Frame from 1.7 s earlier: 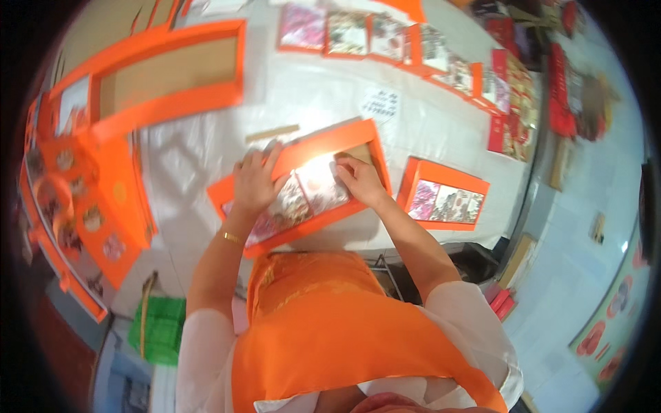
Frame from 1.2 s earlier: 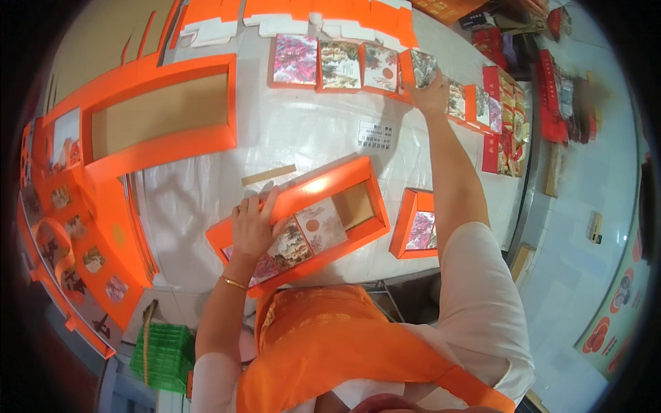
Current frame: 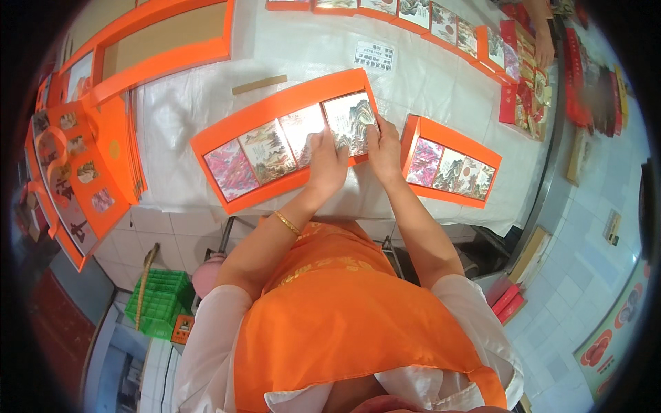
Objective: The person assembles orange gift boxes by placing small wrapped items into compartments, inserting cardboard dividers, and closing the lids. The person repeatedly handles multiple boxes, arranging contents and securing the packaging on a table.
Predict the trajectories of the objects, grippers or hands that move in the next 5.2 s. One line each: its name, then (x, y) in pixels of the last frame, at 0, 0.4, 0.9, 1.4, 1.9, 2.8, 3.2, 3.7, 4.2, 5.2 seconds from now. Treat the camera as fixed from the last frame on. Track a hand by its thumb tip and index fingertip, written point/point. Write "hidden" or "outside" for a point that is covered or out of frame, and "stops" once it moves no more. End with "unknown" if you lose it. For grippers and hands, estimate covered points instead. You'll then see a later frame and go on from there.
orange tray of small picture boxes: (286, 142) (286, 142) (286, 142) (286, 142) (286, 142) (286, 144) (286, 159) (270, 168) (366, 98) (453, 153)
small box with red sun picture: (304, 132) (304, 132) (304, 132) (304, 132) (304, 132) (303, 136) (311, 161) (295, 208) (361, 131) (440, 179)
small box with mountain picture: (351, 123) (353, 120) (352, 122) (352, 120) (349, 119) (353, 130) (359, 159) (335, 215) (349, 162) (376, 187)
orange gift bag with ribbon handles: (77, 170) (77, 170) (77, 170) (77, 170) (77, 170) (77, 170) (77, 170) (77, 170) (78, 164) (96, 152)
left hand: (343, 151)/(334, 134) (349, 144)/(332, 115) (345, 154)/(339, 123) (351, 148)/(346, 127) (345, 152)/(347, 128) (230, 203)/(218, 204) (283, 204)/(296, 200) (262, 201)/(270, 182) (63, 217)/(50, 226) (65, 220)/(59, 215)
right hand: (370, 128)/(375, 113) (373, 122)/(375, 106) (375, 136)/(382, 127) (376, 135)/(391, 119) (369, 131)/(388, 108) (300, 99)/(303, 80) (315, 120)/(319, 105) (327, 161)/(320, 130) (414, 133)/(407, 115) (472, 206)/(467, 176)

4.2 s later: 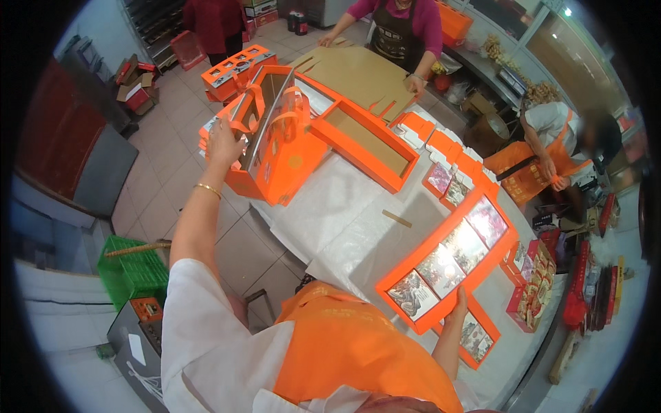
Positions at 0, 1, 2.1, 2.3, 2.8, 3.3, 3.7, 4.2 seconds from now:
orange tray of small picture boxes: (448, 258) (487, 285) (461, 269) (457, 265) (454, 245) (459, 240) stops
small box with red sun picture: (440, 272) (479, 294) (451, 278) (447, 273) (449, 249) (451, 243) (453, 245) (452, 240)
small box with mountain picture: (413, 295) (435, 304) (426, 312) (426, 308) (434, 285) (436, 279) (437, 281) (437, 273)
orange gift bag with ribbon handles: (271, 134) (309, 151) (417, 237) (414, 236) (414, 230) (416, 233) stops
left hand: (241, 134)/(227, 117) (272, 141)/(272, 132) (384, 222)/(387, 235) (397, 234)/(393, 234) (402, 267)/(405, 241) (391, 288)/(399, 253) stops
right hand: (462, 288)/(459, 281) (488, 323)/(487, 311) (482, 287)/(481, 285) (478, 277)/(476, 278) (480, 246)/(476, 250) (480, 239)/(478, 244) (480, 239)/(480, 248) (476, 230)/(480, 246)

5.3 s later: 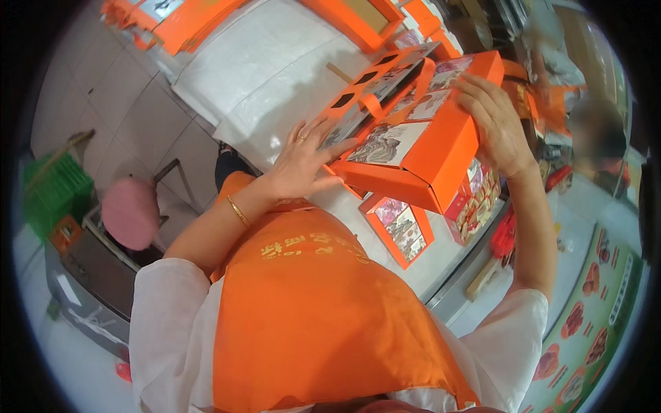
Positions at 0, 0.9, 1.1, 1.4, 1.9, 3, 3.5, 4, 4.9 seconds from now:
orange tray of small picture boxes: (423, 129) (397, 140) (381, 136) (382, 130) (396, 122) (349, 108) (344, 111) stops
orange gift bag with ribbon handles: (367, 95) (349, 118) (378, 141) (383, 137) (389, 136) (335, 116) (332, 120) (344, 127) (344, 127)
orange tray of small picture boxes: (398, 227) (398, 227) (398, 227) (398, 227) (398, 227) (398, 227) (398, 227) (399, 223) (345, 196)
left hand: (337, 180)/(348, 137) (327, 170)/(309, 112) (326, 178)/(307, 113) (333, 164)/(325, 107) (324, 143)/(330, 109) (285, 91)/(288, 65) (276, 94)/(316, 50) (249, 89)/(281, 41) (349, 222)/(348, 216)
right hand: (466, 122)/(462, 98) (418, 136)/(408, 117) (388, 133)/(381, 119) (372, 136)/(368, 116) (388, 144)/(386, 112) (387, 134)/(405, 113) (373, 144)/(399, 109) (418, 205)/(439, 203) (381, 253)/(381, 255)

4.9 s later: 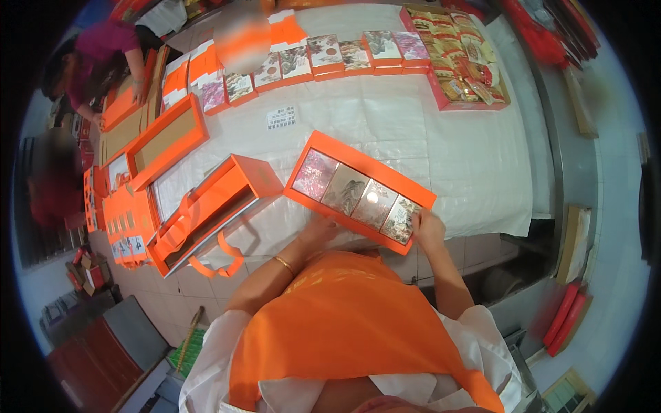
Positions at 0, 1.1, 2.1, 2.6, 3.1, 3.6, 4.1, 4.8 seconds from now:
orange gift bag with ribbon handles: (212, 214) (212, 214) (202, 236) (208, 239) (217, 235) (227, 231) (237, 227) (246, 234)
orange tray of small picture boxes: (359, 193) (365, 132) (308, 131) (279, 167) (254, 167) (229, 144) (231, 149) (265, 171)
left hand: (337, 230)/(341, 222) (325, 144)/(319, 115) (167, 232)/(154, 203) (200, 225)/(189, 201) unknown
right hand: (411, 218)/(419, 217) (420, 187)/(426, 166) (368, 126)/(316, 115) (226, 228)/(187, 203) (210, 233)/(174, 205) (208, 227)/(174, 184) (214, 221)/(181, 180) (206, 219)/(176, 194)

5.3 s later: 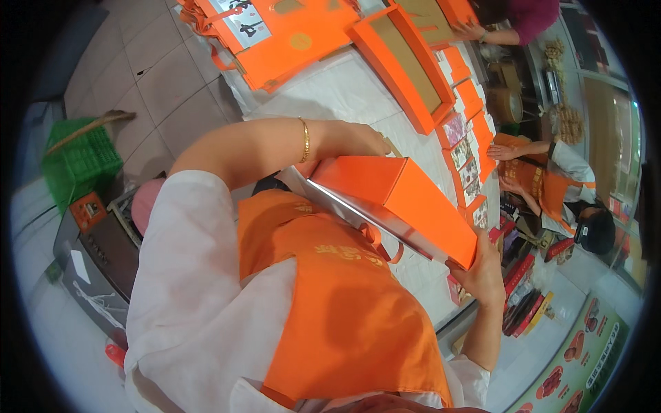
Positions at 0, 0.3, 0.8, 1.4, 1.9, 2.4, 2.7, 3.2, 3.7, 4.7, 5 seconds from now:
orange tray of small picture boxes: hidden hidden (414, 202) (411, 204) (403, 192) stops
orange gift bag with ribbon handles: (341, 206) (398, 183) (403, 193) (407, 198) (403, 201) (403, 199) (404, 199) (412, 197) (408, 196) (387, 200) (379, 199)
orange tray of small picture boxes: (398, 204) (389, 216) (386, 223) (382, 238) (389, 248) (390, 238) (382, 231) (389, 216) (387, 222) (391, 212) (391, 212)
left hand: (372, 167)/(379, 164) (368, 167)/(380, 169) (368, 170)/(376, 170) (373, 173)/(372, 167) (351, 172)/(358, 164) (354, 167)/(355, 166) (355, 168)/(361, 168) (355, 168)/(381, 165) (403, 184)/(405, 178) (372, 195)/(399, 173) (368, 193)/(395, 172)
right hand: (450, 263)/(466, 230) (443, 267)/(454, 235) (434, 268)/(447, 229) (430, 280)/(437, 235) (421, 301)/(423, 249) (419, 278)/(423, 243) (400, 261)/(405, 228) (383, 222)/(393, 188) (387, 241)/(404, 217) (428, 212)/(443, 205) (420, 207)/(432, 199)

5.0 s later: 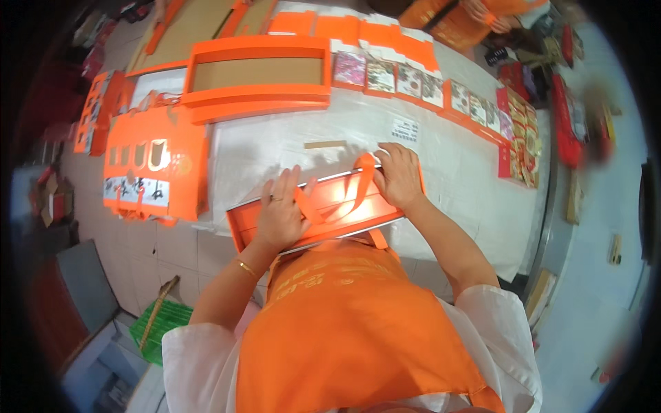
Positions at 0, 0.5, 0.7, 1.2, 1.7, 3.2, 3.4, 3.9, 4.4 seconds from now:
orange tray of small picture boxes: (328, 194) (328, 194) (328, 194) (328, 194) (306, 185) (68, 292) (64, 317) hidden hidden
orange gift bag with ribbon handles: (325, 209) (326, 197) (325, 198) (316, 205) (314, 195) (73, 303) (68, 322) (56, 252) (57, 176)
orange tray of small picture boxes: (333, 219) (333, 219) (333, 219) (333, 219) (310, 210) (77, 316) (74, 331) hidden hidden
left hand: (311, 215)/(311, 180) (327, 225)/(330, 212) (323, 241)/(325, 233) (276, 254)/(275, 240) (326, 260)/(321, 237) (123, 294)/(130, 272) (104, 288)/(101, 269) (72, 257)/(71, 243) (68, 186)/(72, 174)
right hand: (375, 171)/(376, 155) (392, 162)/(392, 145) (411, 199)/(421, 180) (376, 212)/(367, 191) (363, 205)/(359, 190) (65, 293)/(61, 286) (72, 320)/(68, 318) (60, 292)/(58, 284) (55, 220)/(55, 212)

